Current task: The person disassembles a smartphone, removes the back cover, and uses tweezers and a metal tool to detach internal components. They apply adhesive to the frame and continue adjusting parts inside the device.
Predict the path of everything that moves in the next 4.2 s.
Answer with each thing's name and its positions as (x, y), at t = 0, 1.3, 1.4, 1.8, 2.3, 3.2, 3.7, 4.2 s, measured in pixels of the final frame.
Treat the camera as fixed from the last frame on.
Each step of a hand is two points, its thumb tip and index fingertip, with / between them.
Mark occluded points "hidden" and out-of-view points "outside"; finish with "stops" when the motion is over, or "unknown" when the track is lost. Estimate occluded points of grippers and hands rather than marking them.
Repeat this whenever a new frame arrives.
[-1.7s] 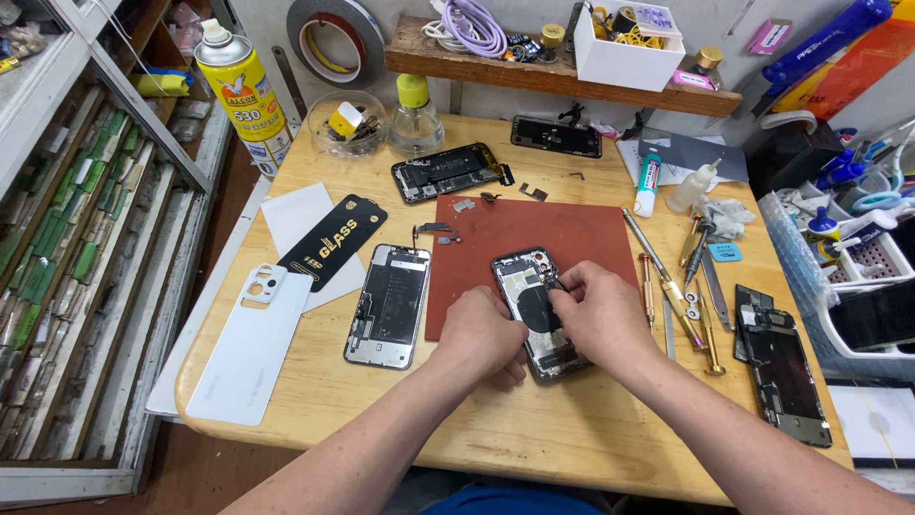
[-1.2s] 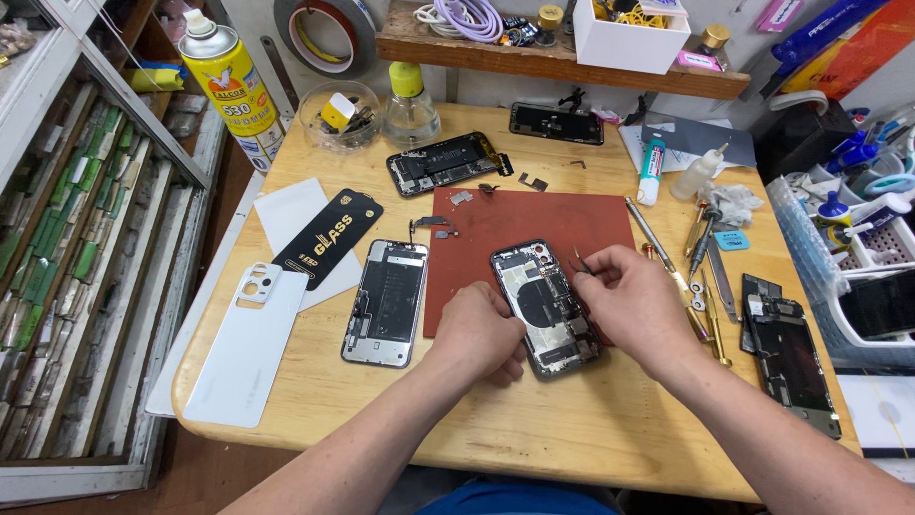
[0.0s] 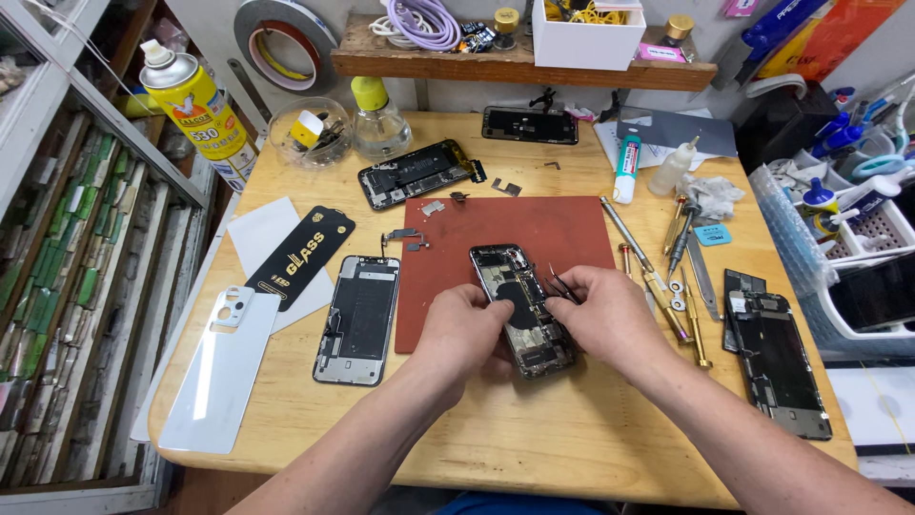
curved metal tweezers: (562, 286) (569, 259) (568, 260) (567, 261) (567, 261) (552, 276) (562, 277) (561, 276)
left hand: (508, 302)/(511, 312) (500, 286)/(500, 296) (503, 284)/(498, 301) (495, 298)/(498, 300) (486, 300)/(471, 296) (509, 284)/(500, 268) (516, 275)/(509, 271) (519, 276)/(513, 276)
right hand: (546, 302)/(553, 293) (561, 274)/(576, 264) (562, 276)/(574, 266) (561, 279)/(575, 264) (562, 271)/(569, 259) (554, 287)/(548, 275) (565, 287)/(559, 272) (562, 286)/(560, 271)

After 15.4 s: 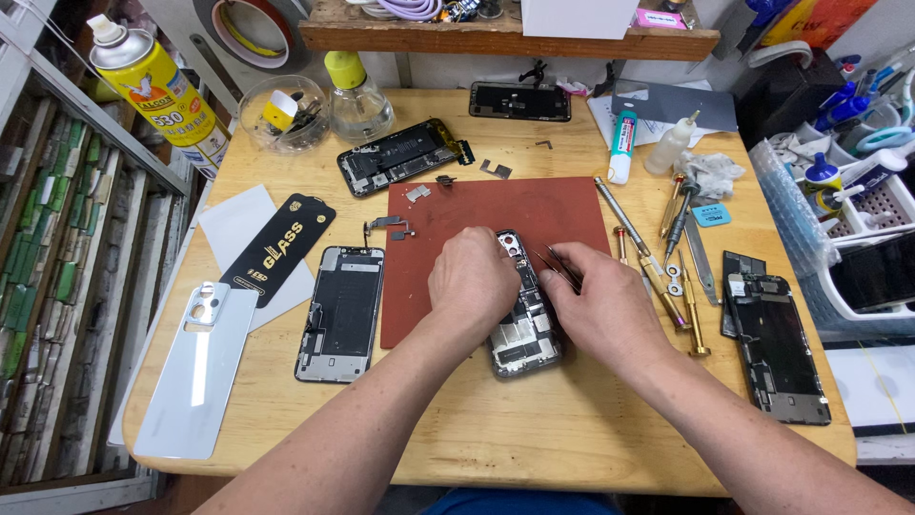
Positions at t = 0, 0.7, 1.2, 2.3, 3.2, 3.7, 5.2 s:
open smartphone chassis with round charging coil: (519, 303) (518, 305) (515, 308) (515, 308) (529, 265) (477, 273) (456, 289)
curved metal tweezers: (563, 267) (534, 270) (577, 222) (598, 165) (614, 211) (567, 145) (560, 205)
small silver metal bracket: hidden hidden (534, 238) (573, 184) (573, 184) hidden hidden
left hand: (503, 261)/(498, 262) (501, 261)/(501, 261) (526, 245)/(526, 258) (457, 316)/(466, 316) (487, 242)/(517, 236) (487, 219)/(492, 192) (495, 264)/(500, 235)
right hand: (543, 274)/(553, 250) (542, 282)/(538, 267) (567, 237)/(560, 231) (576, 176)/(587, 174) (578, 235)/(564, 231) (575, 179)/(535, 184) (573, 223)/(558, 253)

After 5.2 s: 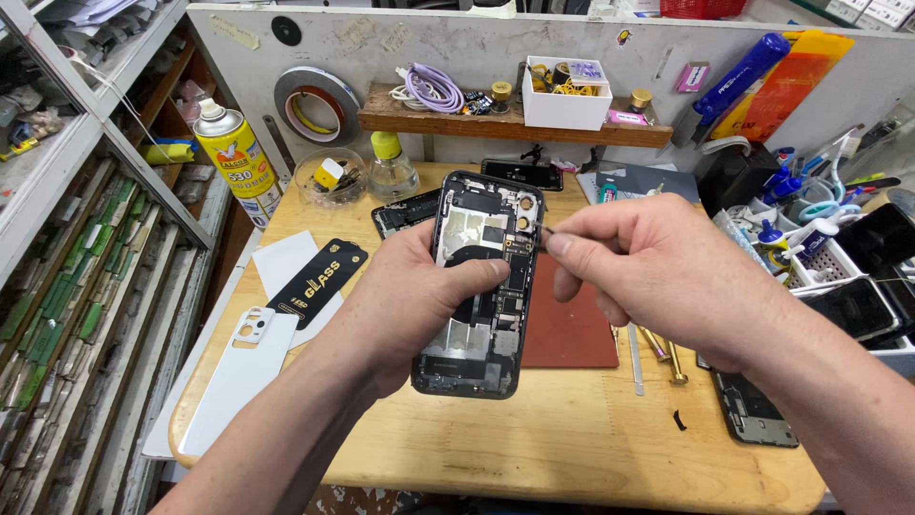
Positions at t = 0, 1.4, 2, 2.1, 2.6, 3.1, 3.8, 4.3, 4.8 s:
open smartphone chassis with round charging coil: (479, 285) (522, 294) (514, 292) (513, 292) (522, 304) (525, 306) (512, 312) (512, 317) (506, 328)
curved metal tweezers: (548, 235) (537, 242) (529, 243) (527, 245) (533, 249) (546, 243) (544, 239) (543, 263) (539, 274)
left hand: (505, 269)/(508, 253) (520, 268)/(528, 250) (531, 266)/(533, 249) (529, 269)/(531, 253) (527, 272)/(532, 254) (526, 272)/(536, 255) (496, 247)/(506, 251) (496, 254)/(508, 257) (499, 266)/(502, 273)
right hand: (556, 245)/(547, 270) (545, 254)/(545, 239) (538, 257)/(536, 240) (537, 259)/(534, 245) (540, 256)/(538, 246) (545, 256)/(546, 248) (559, 250)/(558, 243) (547, 274)/(540, 251) (548, 284)/(544, 273)

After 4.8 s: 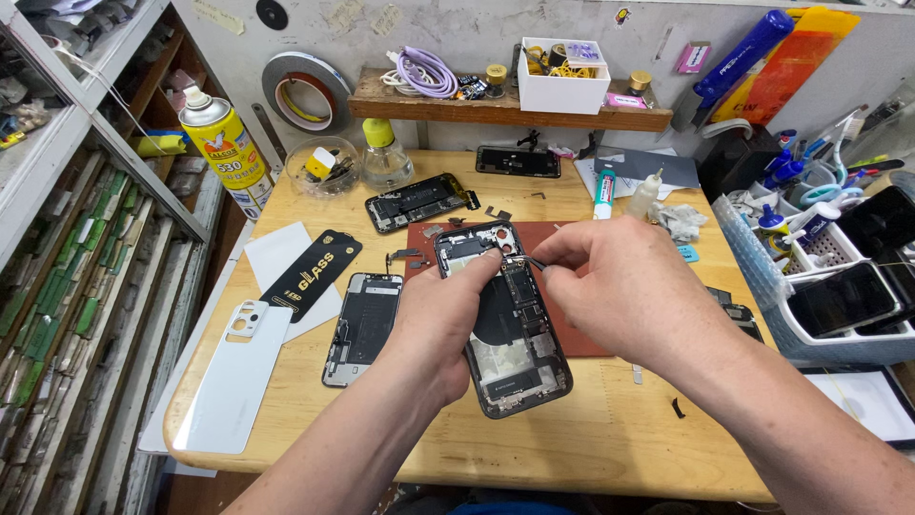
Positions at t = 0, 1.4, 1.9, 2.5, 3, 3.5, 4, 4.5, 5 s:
open smartphone chassis with round charging coil: (502, 319) (500, 326) (503, 324) (500, 329) (504, 338) (496, 335) (503, 331) stops
curved metal tweezers: (536, 263) (533, 274) (535, 272) (536, 280) (537, 294) (524, 288) (533, 284) stops
left hand: (494, 255)/(497, 261) (492, 261)/(500, 273) (490, 257)/(507, 271) (498, 280)/(503, 283) (502, 290)/(505, 293) (487, 285)/(496, 288) (495, 278)/(502, 284) (504, 281)/(508, 279) (502, 279)/(466, 234)
right hand: (545, 273)/(541, 262) (538, 285)/(534, 284) (539, 283)/(532, 282) (541, 291)/(536, 292) (541, 302)/(536, 302) (527, 297)/(524, 296) (536, 293)/(528, 289) (540, 293)/(533, 291) (542, 290)/(533, 281)

